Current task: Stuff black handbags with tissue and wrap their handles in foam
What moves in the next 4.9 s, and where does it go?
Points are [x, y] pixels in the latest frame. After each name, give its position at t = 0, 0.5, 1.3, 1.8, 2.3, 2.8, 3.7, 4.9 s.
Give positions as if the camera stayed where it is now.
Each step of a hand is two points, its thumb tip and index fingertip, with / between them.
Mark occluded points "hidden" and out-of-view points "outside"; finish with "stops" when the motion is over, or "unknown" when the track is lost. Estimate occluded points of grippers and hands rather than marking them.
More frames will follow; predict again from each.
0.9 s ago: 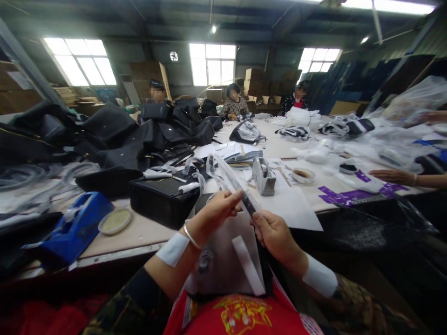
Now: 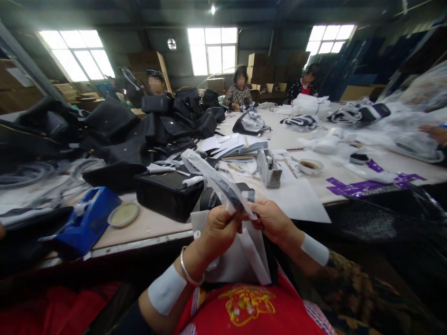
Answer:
black strap in translucent wrapping: [218, 184] [232, 190] [234, 195] [239, 184] [236, 189] [245, 185] [237, 191] [251, 216]
left hand: [245, 212]/[244, 224] [241, 210]/[236, 212] [243, 225]/[242, 234] [240, 220]/[243, 219] [244, 231]/[248, 232] [243, 228]/[245, 233] [238, 224]/[240, 232] [244, 246]/[249, 251]
right hand: [243, 202]/[248, 214] [248, 212]/[240, 215] [238, 215]/[248, 224] [241, 225]/[236, 228] [238, 224]/[241, 231] [240, 222]/[243, 232] [234, 225]/[233, 226] [256, 175]/[261, 189]

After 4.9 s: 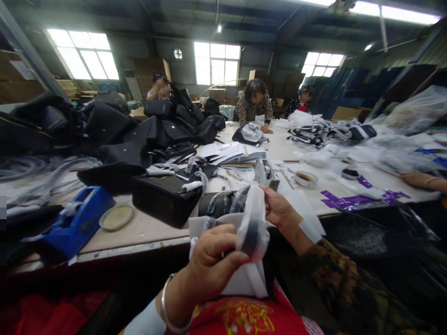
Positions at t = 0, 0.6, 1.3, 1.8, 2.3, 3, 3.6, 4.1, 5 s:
black strap in translucent wrapping: [253, 223] [236, 202] [243, 208] [236, 214] [240, 225] [237, 233] [233, 231] [239, 232] [232, 231]
white foam strip: [255, 279] [255, 279] [255, 279] [255, 279] [255, 279] [255, 279] [255, 279] [255, 279] [248, 272]
left hand: [249, 253]/[252, 259] [240, 238]/[246, 236] [240, 238]/[244, 242] [238, 232]/[237, 240] unknown
right hand: [258, 184]/[262, 197] [237, 226]/[237, 230] [238, 237]/[233, 236] [237, 239]/[235, 244] [240, 243]/[236, 247] [243, 226]/[235, 218] [246, 215]/[243, 216] [241, 235]/[246, 245] [252, 277]/[253, 273]

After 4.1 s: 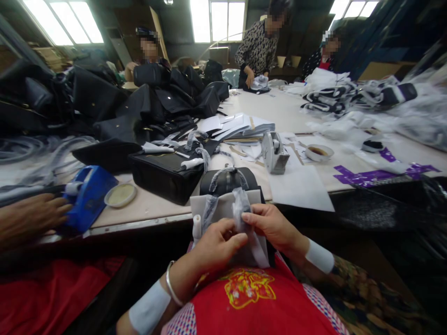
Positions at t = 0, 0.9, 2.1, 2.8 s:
black strap in translucent wrapping: [240, 210] [233, 209] [237, 212] [237, 222]
white foam strip: [257, 249] [250, 246] [239, 220] [236, 221]
left hand: [247, 234]/[248, 232] [237, 217]/[237, 226] [245, 228]/[245, 233] [243, 224]/[243, 231]
right hand: [241, 214]/[247, 223] [253, 250]/[254, 246] [242, 240]/[246, 246] [239, 204]/[228, 204]

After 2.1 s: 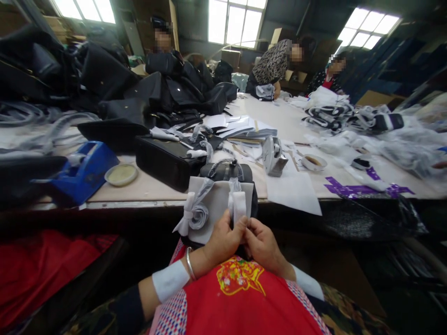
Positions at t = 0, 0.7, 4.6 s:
black strap in translucent wrapping: [237, 201] [235, 210] hidden
right hand: [239, 225]/[240, 233] [238, 196]/[227, 195] [288, 160]/[291, 156]

